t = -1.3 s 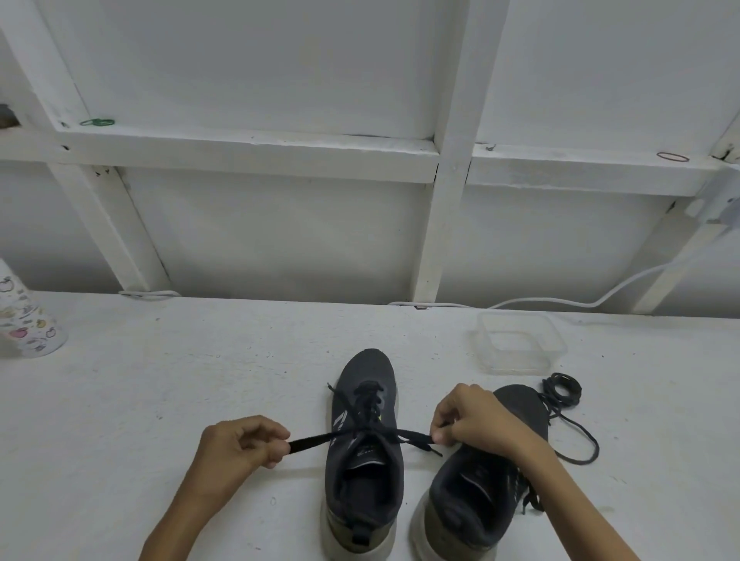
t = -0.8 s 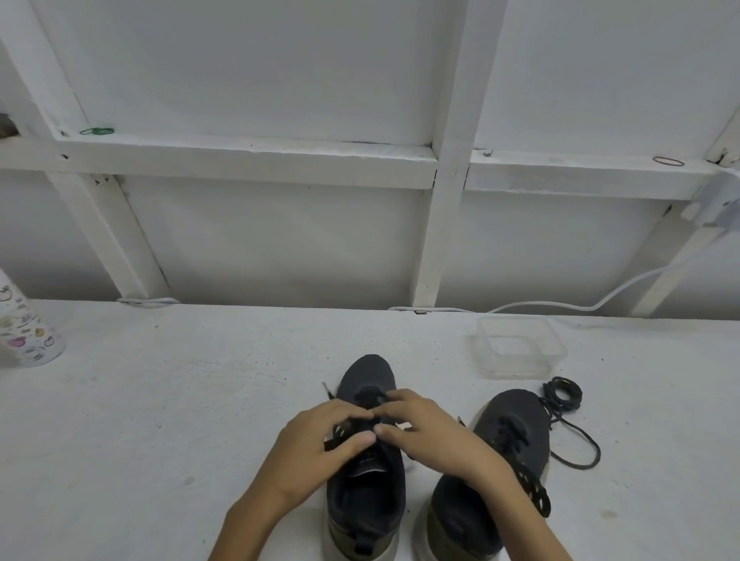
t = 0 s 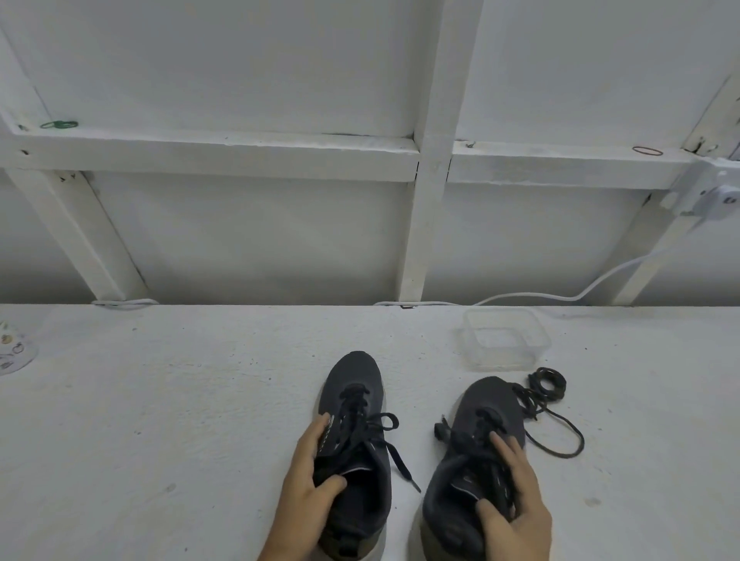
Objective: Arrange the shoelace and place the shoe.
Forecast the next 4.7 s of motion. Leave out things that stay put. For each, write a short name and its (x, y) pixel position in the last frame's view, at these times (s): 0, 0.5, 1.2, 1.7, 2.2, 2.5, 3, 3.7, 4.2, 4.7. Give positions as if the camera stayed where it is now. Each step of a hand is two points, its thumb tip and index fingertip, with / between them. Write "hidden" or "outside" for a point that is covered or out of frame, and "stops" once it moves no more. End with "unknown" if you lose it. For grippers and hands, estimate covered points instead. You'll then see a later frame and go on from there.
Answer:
dark gray laced sneaker: (353, 453) (351, 453) (334, 379) (322, 327) stops
dark gray laced sneaker: (474, 468) (425, 452) (392, 379) (373, 330) stops
clear plastic container: (504, 338) (504, 338) (504, 338) (504, 338) (504, 338) (504, 338) (462, 321) (448, 316) stops
coiled black shoelace bundle: (543, 401) (543, 401) (543, 401) (543, 401) (543, 401) (543, 401) (543, 401) (543, 401) (527, 398) (446, 368)
left hand: (344, 480)/(337, 415) (367, 472)/(340, 417) (360, 434)/(328, 358) (338, 366)/(317, 307) (340, 365)/(316, 312) (353, 393)/(317, 352) (410, 452)/(396, 411) (458, 436)/(440, 397) (522, 426)/(501, 406) (441, 388)/(429, 379)
right hand: (470, 510)/(480, 440) (436, 471)/(437, 416) (368, 424)/(398, 365) (349, 358)/(383, 311) (345, 356)/(383, 308) (435, 355)/(478, 302) (471, 340)/(478, 332) (503, 347)/(503, 324) (540, 391)/(535, 386) (459, 372)/(453, 359)

